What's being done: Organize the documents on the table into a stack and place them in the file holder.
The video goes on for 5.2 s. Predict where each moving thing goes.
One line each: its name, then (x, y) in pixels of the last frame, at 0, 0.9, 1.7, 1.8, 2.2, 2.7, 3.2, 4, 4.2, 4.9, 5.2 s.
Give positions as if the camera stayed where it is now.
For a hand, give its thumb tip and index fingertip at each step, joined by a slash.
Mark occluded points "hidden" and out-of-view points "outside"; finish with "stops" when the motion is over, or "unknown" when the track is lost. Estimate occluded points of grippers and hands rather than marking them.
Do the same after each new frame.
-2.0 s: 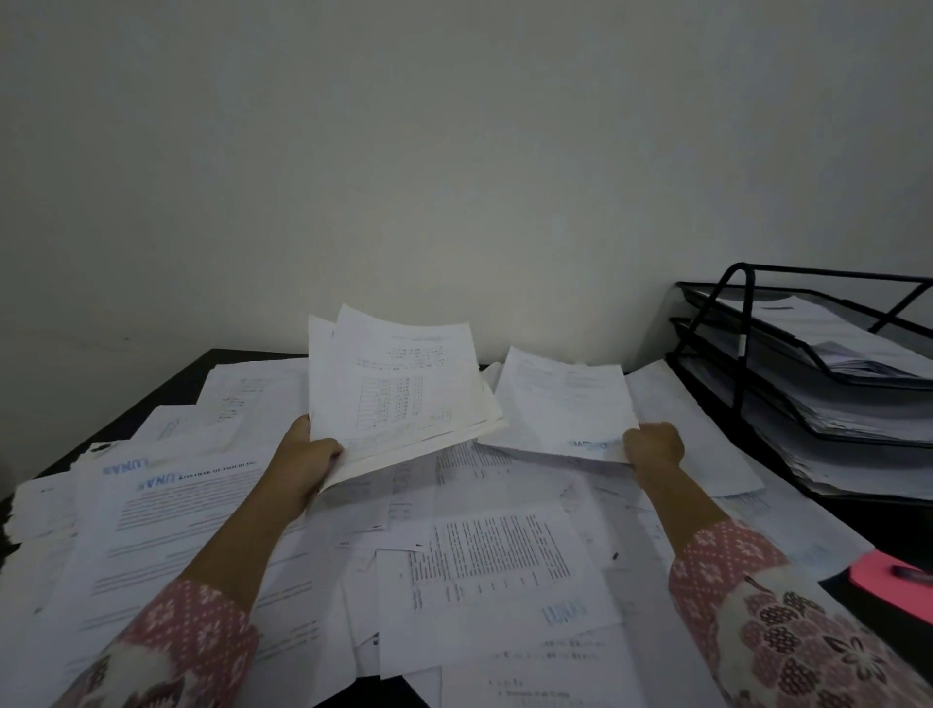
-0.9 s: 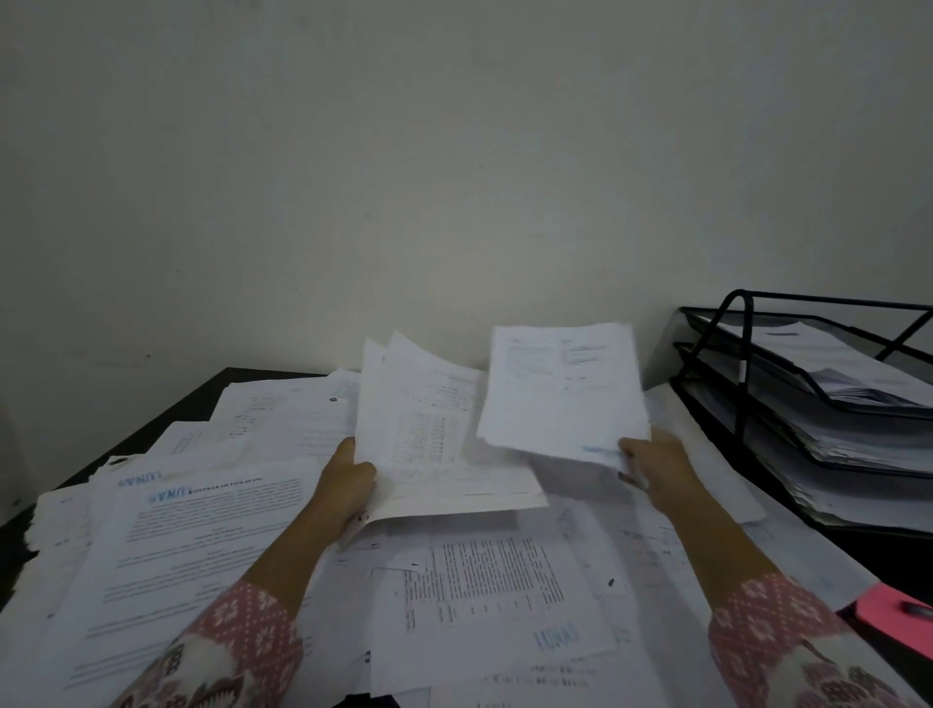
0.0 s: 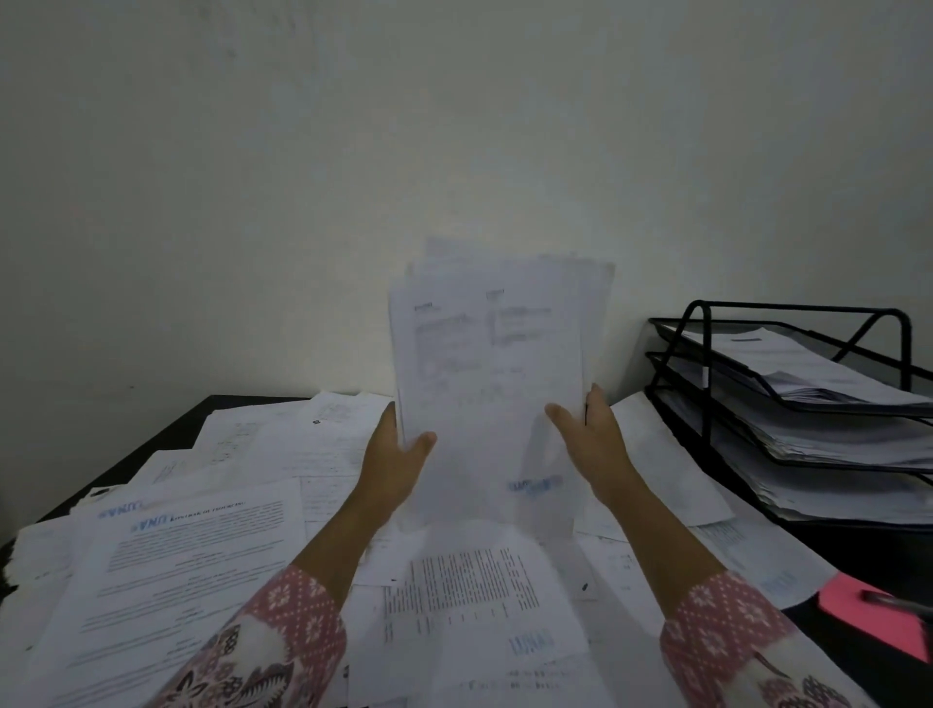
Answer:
stack of white papers: (493, 391) (512, 408) (612, 460) (637, 481) (728, 529) (821, 511) (833, 457) (828, 438) (831, 437) (773, 408) (773, 408)
left hand: (433, 427)/(410, 397) (436, 391)/(426, 383) (551, 420)/(546, 398) (577, 436)/(568, 412) (681, 479)/(664, 449) (760, 517)/(745, 491) (790, 475)/(773, 449) (820, 448)/(776, 424) (815, 449)/(778, 428) (612, 478)/(611, 470) (454, 520)/(456, 505)
right hand: (550, 401)/(560, 387) (590, 390)/(596, 378) (723, 408)/(713, 405) (750, 433)/(738, 438) unknown

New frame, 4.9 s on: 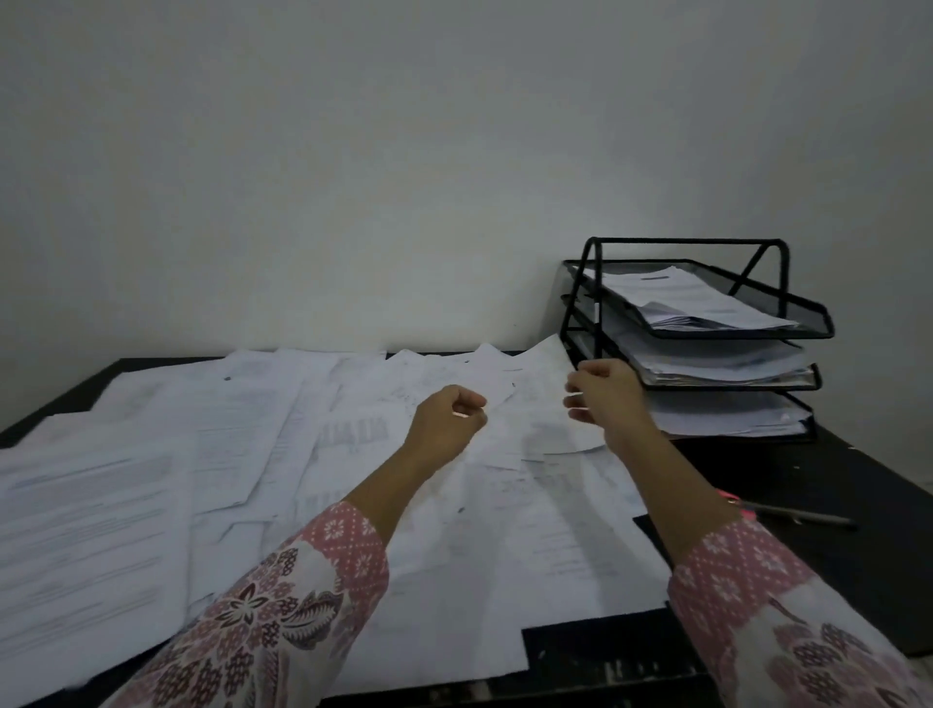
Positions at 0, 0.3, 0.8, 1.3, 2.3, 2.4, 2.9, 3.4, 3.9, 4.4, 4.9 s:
printed contract papers: (80, 555) (80, 555) (80, 555) (135, 541) (248, 495) (267, 480) (311, 444) (356, 404) (309, 435) (189, 416) (131, 409)
sheet with dark blue stamp: hidden hidden hidden hidden hidden hidden hidden hidden hidden (209, 466) (178, 454)
left hand: (482, 411)/(483, 403) (331, 459)/(335, 446) (233, 475)/(221, 492) (220, 447)/(232, 444) (117, 437)/(116, 442) (131, 427)/(133, 430) (140, 427)/(143, 429) (177, 468)/(144, 455) (221, 451)/(211, 455) (61, 477)/(55, 455) (3, 488)/outside
right hand: (571, 379)/(576, 367) (424, 430)/(432, 427) (347, 475)/(375, 459) (312, 453)/(331, 478) (329, 470)/(327, 463) (336, 470)/(327, 471) (345, 445)/(360, 437) (388, 429)/(400, 424) (339, 434)/(353, 427) (298, 439)/(308, 449) (196, 488)/(299, 444)

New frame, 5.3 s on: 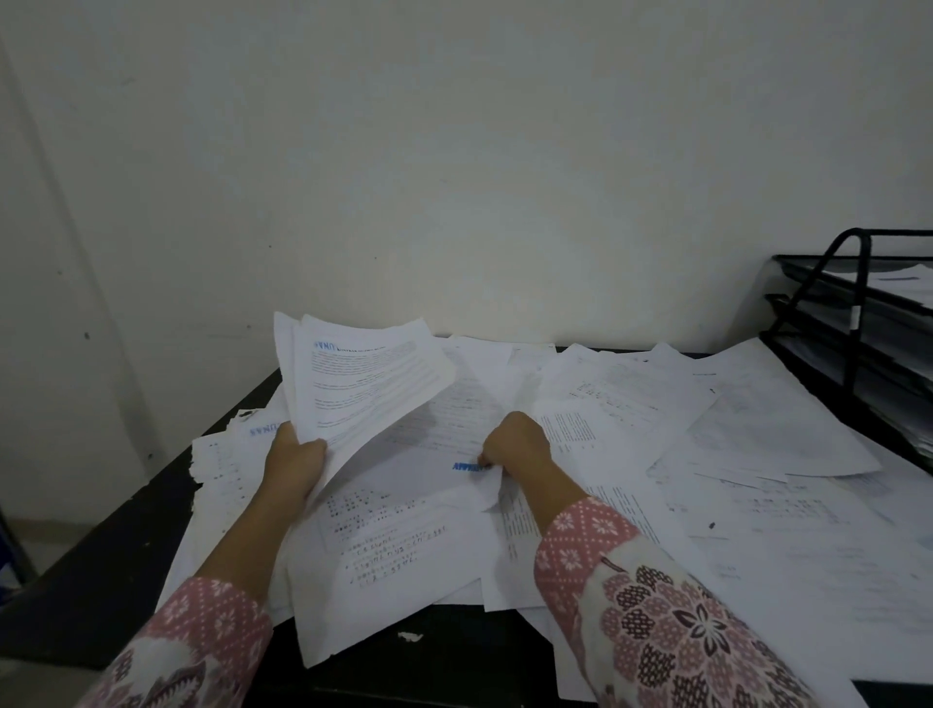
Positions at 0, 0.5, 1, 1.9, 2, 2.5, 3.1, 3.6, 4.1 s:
printed contract papers: (364, 382) (424, 385) (498, 412) (568, 343) (583, 318) (597, 367) (653, 356) (737, 492) (873, 521)
sheet with dark blue stamp: (437, 431) (537, 458) (611, 441) hidden hidden hidden hidden hidden hidden
left hand: (319, 445)/(308, 431) (374, 444)/(361, 419) (434, 446)/(422, 424) (517, 336)/(493, 326) (525, 318)/(500, 307) (547, 306)/(531, 303) (600, 296)/(598, 291) (721, 414)/(699, 401) (854, 488)/(824, 459)
right hand: (483, 454)/(496, 447) (616, 462)/(630, 457) (636, 448)/(624, 449) (664, 357)/(670, 329) (681, 336)/(689, 313) (710, 314)/(726, 289) (798, 299)/(810, 280) (897, 450)/(880, 441) outside

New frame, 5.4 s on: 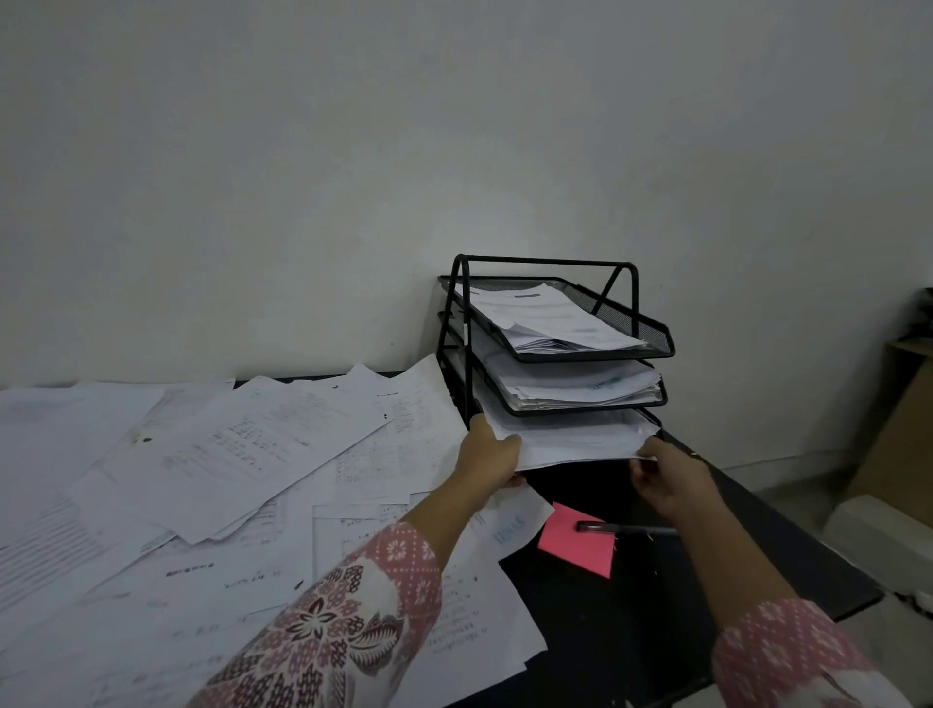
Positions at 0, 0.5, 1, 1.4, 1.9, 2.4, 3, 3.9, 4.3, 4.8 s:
stapled annotated worksheets: (255, 453) (255, 453) (255, 453) (255, 453) (249, 446) (234, 449) (246, 469) (214, 505) (166, 506) (153, 507)
stained printed sheets: hidden hidden hidden (423, 428) (423, 428) (423, 428) (423, 428) (423, 428) (423, 428) (382, 440)
left hand: (514, 436)/(504, 423) (510, 441)/(499, 427) (492, 453)/(492, 422) (348, 480)/(353, 447) (220, 538)/(213, 496) (226, 507)/(224, 515) (141, 499)/(105, 465) (126, 515)/(110, 467) (57, 514)/(37, 470) (44, 515)/(30, 474)
right hand: (634, 454)/(636, 450) (631, 431)/(640, 423) (606, 442)/(621, 428) (471, 434)/(477, 414) (288, 494)/(295, 480) (267, 483)/(306, 476) (297, 485)/(315, 449) (255, 486)/(275, 459) (280, 461)/(298, 449) (290, 491)/(326, 454)

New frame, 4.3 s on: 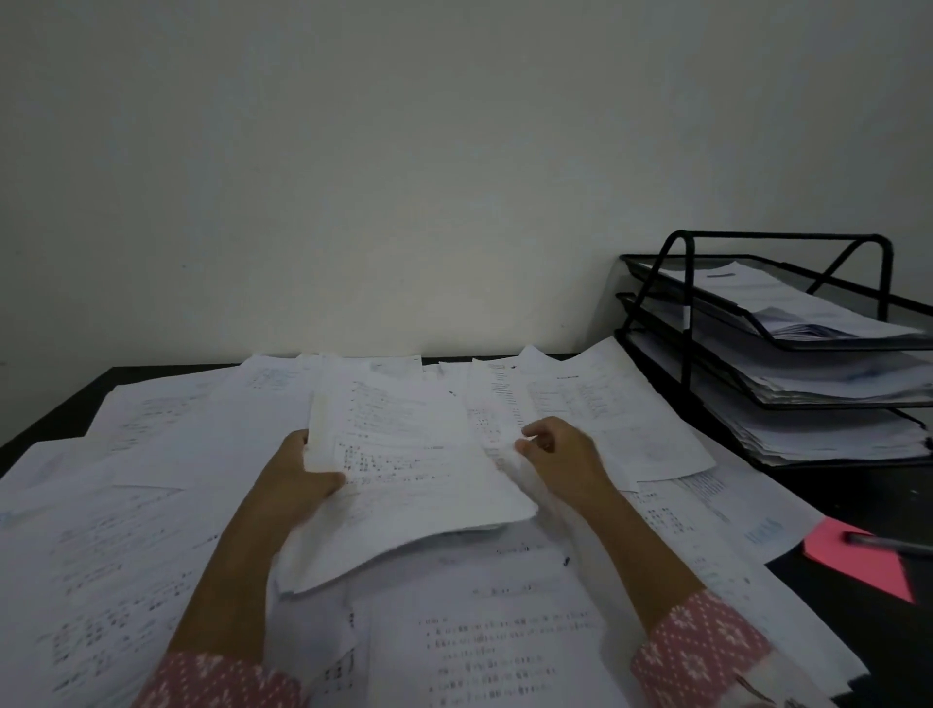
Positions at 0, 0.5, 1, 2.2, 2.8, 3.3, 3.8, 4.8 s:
stapled annotated worksheets: (401, 470) (393, 471) (382, 448) (390, 451) (419, 449) (471, 446) (459, 488) (423, 456)
stained printed sheets: (605, 409) (573, 424) (552, 425) (539, 435) (566, 414) hidden hidden hidden
white printed text sheet: hidden hidden hidden hidden hidden (626, 406) (626, 406) (585, 450)
left hand: (347, 470)/(320, 431) (340, 471)/(317, 433) (328, 467)/(304, 435) (333, 462)/(311, 435) (358, 456)/(341, 432) (414, 444)/(385, 429) (399, 488)/(371, 449) (351, 484)/(328, 450)
right hand: (516, 439)/(523, 428) (522, 468)/(541, 434) (503, 465)/(519, 447) (581, 435)/(603, 412) (632, 415)/(625, 421) (570, 439)/(563, 453) (540, 459)/(544, 477) (585, 484)/(577, 481)

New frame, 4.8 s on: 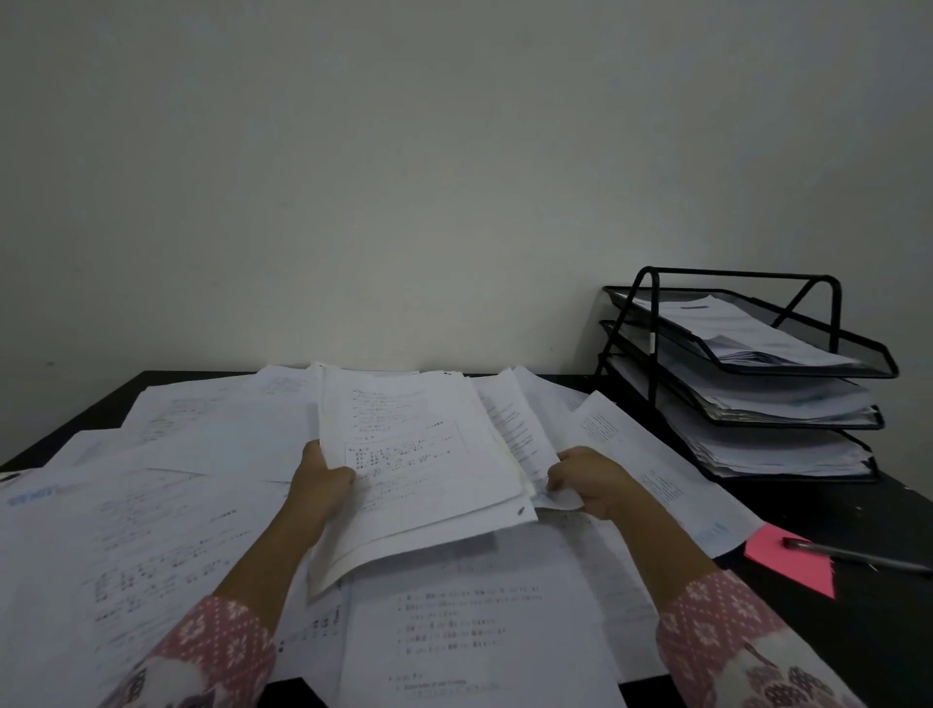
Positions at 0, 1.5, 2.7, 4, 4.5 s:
stapled annotated worksheets: (415, 460) (412, 465) (484, 427) (514, 385) (574, 436)
left hand: (348, 475)/(330, 446) (347, 474)/(330, 444) (435, 431)/(403, 417) (461, 376)/(443, 367) (524, 389)/(503, 364)
right hand: (554, 486)/(545, 482) (549, 479)/(550, 470) (542, 424)/(544, 398) (581, 381)/(582, 364) (668, 358)/(667, 358)

